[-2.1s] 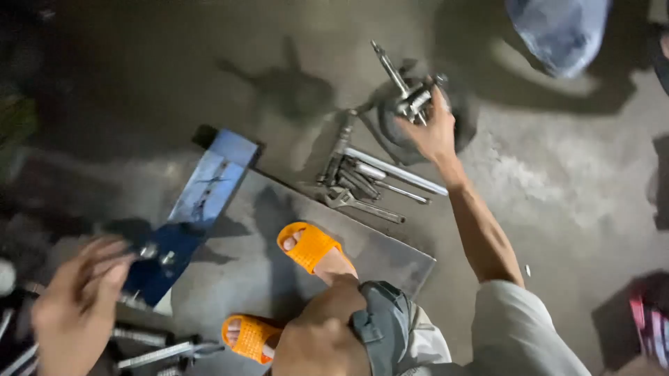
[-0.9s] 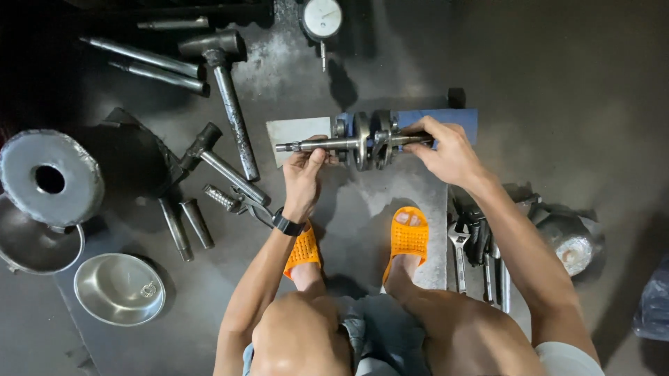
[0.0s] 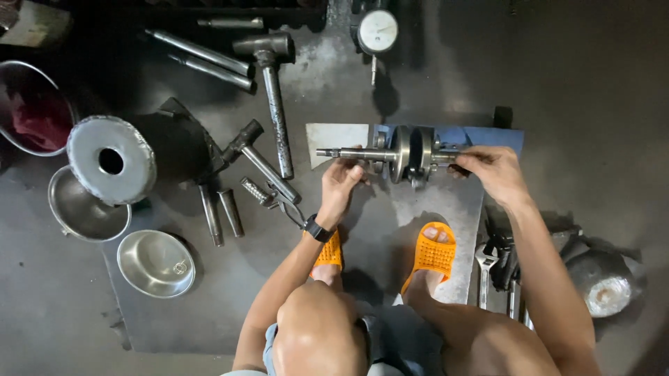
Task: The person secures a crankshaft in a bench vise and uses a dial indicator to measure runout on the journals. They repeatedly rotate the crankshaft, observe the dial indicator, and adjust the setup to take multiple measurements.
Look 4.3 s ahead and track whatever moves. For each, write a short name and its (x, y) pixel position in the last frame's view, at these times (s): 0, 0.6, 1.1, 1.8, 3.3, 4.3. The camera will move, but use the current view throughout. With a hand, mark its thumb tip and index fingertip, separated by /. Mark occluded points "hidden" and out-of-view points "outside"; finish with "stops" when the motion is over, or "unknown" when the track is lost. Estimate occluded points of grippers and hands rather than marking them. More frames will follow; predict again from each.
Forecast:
steel crankshaft with connecting rod: (411, 156) (408, 156) (410, 157) (466, 206) outside (406, 161)
left hand: (362, 167)/(360, 154) (362, 183)/(365, 177) (364, 162)/(362, 158) (427, 147)/(459, 163) (561, 254)/(562, 235) (362, 166)/(361, 154)
right hand: (460, 155)/(457, 160) (456, 161)/(458, 163) (460, 159)/(458, 144) (448, 230)/(463, 164) (639, 306)/outside (447, 168)/(444, 153)

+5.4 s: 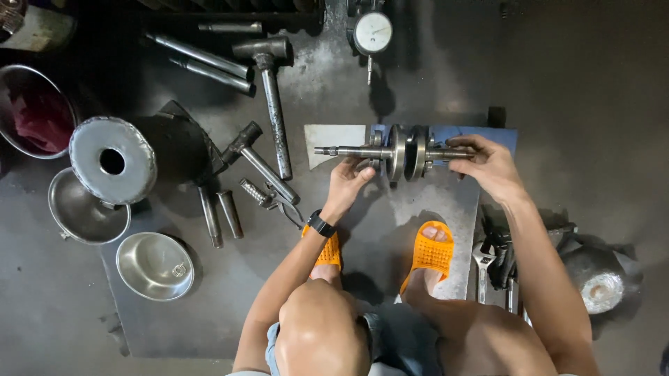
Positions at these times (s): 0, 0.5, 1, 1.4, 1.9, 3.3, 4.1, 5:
steel crankshaft with connecting rod: (407, 153) (407, 153) (407, 153) (431, 186) (573, 216) (577, 243) (402, 155) (400, 152)
left hand: (373, 168)/(367, 153) (373, 170)/(368, 156) (366, 163)/(362, 152) (382, 167)/(396, 150) (586, 201)/(592, 167) (513, 228)/(512, 195) (358, 160)/(356, 160) (372, 162)/(368, 148)
right hand: (446, 163)/(449, 143) (447, 162)/(451, 151) (454, 152)/(451, 137) (461, 217)/(471, 163) (554, 227)/(601, 222) (589, 299)/(635, 189) (441, 162)/(436, 150) (450, 154)/(445, 153)

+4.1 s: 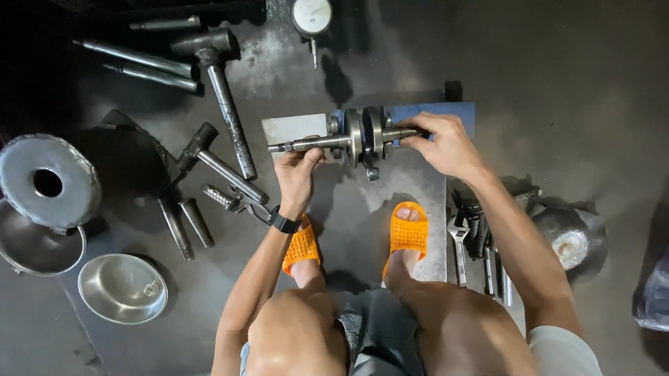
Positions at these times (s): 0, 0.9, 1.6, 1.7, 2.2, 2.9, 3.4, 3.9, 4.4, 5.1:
steel crankshaft with connecting rod: (364, 137) (363, 134) (364, 133) (362, 132) (363, 134) (363, 134) (363, 134) (395, 162) (591, 212) (652, 249)
left hand: (320, 147)/(319, 147) (336, 148)/(330, 134) (276, 144)/(282, 136) (278, 147)/(283, 138) (292, 159)/(297, 155) (298, 160)/(305, 157) (307, 150)/(305, 144) (326, 135)/(359, 134) (476, 189)/(480, 168) (467, 202)/(465, 189)
right hand: (404, 139)/(397, 126) (413, 130)/(408, 130) (410, 116)/(409, 140) (411, 112)/(417, 147) (413, 124)/(407, 121) (403, 139)/(409, 115) (413, 123)/(407, 115) (410, 213)/(431, 134) (572, 215)/(605, 213) (631, 246)/outside

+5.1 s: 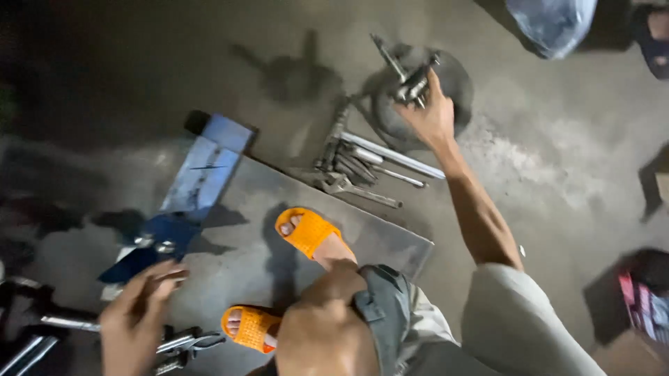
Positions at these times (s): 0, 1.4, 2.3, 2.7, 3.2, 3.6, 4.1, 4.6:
steel crankshaft with connecting rod: (412, 88) (96, 300) (109, 289) (114, 285) (123, 280) (112, 287) (104, 294) (115, 286)
left hand: (168, 284)/(172, 266) (94, 321)/(94, 322) (128, 310)/(130, 298) stops
right hand: (396, 104)/(428, 68) (136, 264)/(118, 257) (146, 245)/(134, 237) (157, 244)/(149, 234) (159, 231)/(163, 229) (149, 234)/(139, 231) (154, 251)/(132, 234) (142, 234)/(148, 227)

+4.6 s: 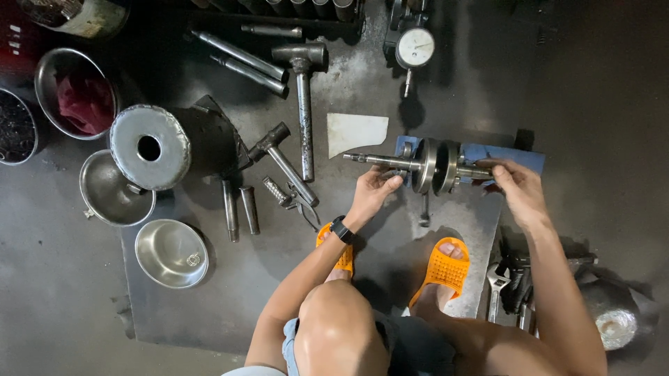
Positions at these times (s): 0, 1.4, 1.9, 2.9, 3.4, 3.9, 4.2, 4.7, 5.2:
dial indicator on magnetic stand: (415, 47) (415, 47) (413, 57) (411, 61) (390, 111) stops
left hand: (398, 180)/(399, 169) (357, 140)/(363, 131) (388, 50)/(387, 62) (387, 49)/(392, 4) (373, 89)/(375, 47) (374, 104)/(363, 91) (370, 89)/(371, 100) (401, 70)/(400, 83) (398, 77)/(399, 84)
right hand: (492, 170)/(484, 164) (475, 182)/(483, 169) (531, 190)/(493, 185) (519, 188)/(488, 188) (523, 177)/(497, 178) (522, 160)/(498, 157) (521, 159)/(498, 157) (499, 158)/(488, 157) (494, 159)/(486, 158)

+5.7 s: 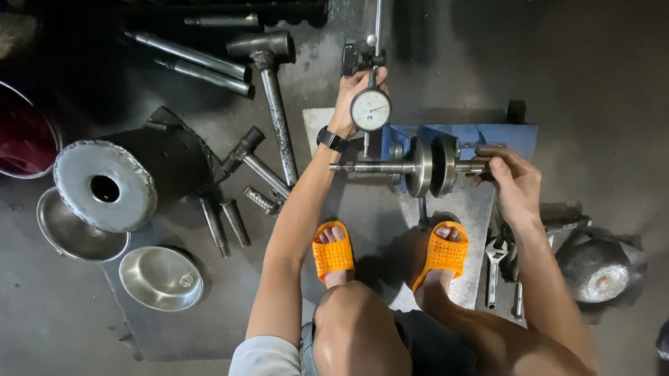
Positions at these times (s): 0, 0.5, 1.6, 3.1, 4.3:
left hand: (384, 72)/(373, 89) (334, 83)/(355, 91) (343, 86)/(341, 32) (329, 88)/(332, 92) (382, 68)/(383, 85)
right hand: (491, 161)/(479, 154) (489, 153)/(480, 183) (499, 156)/(481, 165) (501, 153)/(482, 151) (479, 164)/(479, 162)

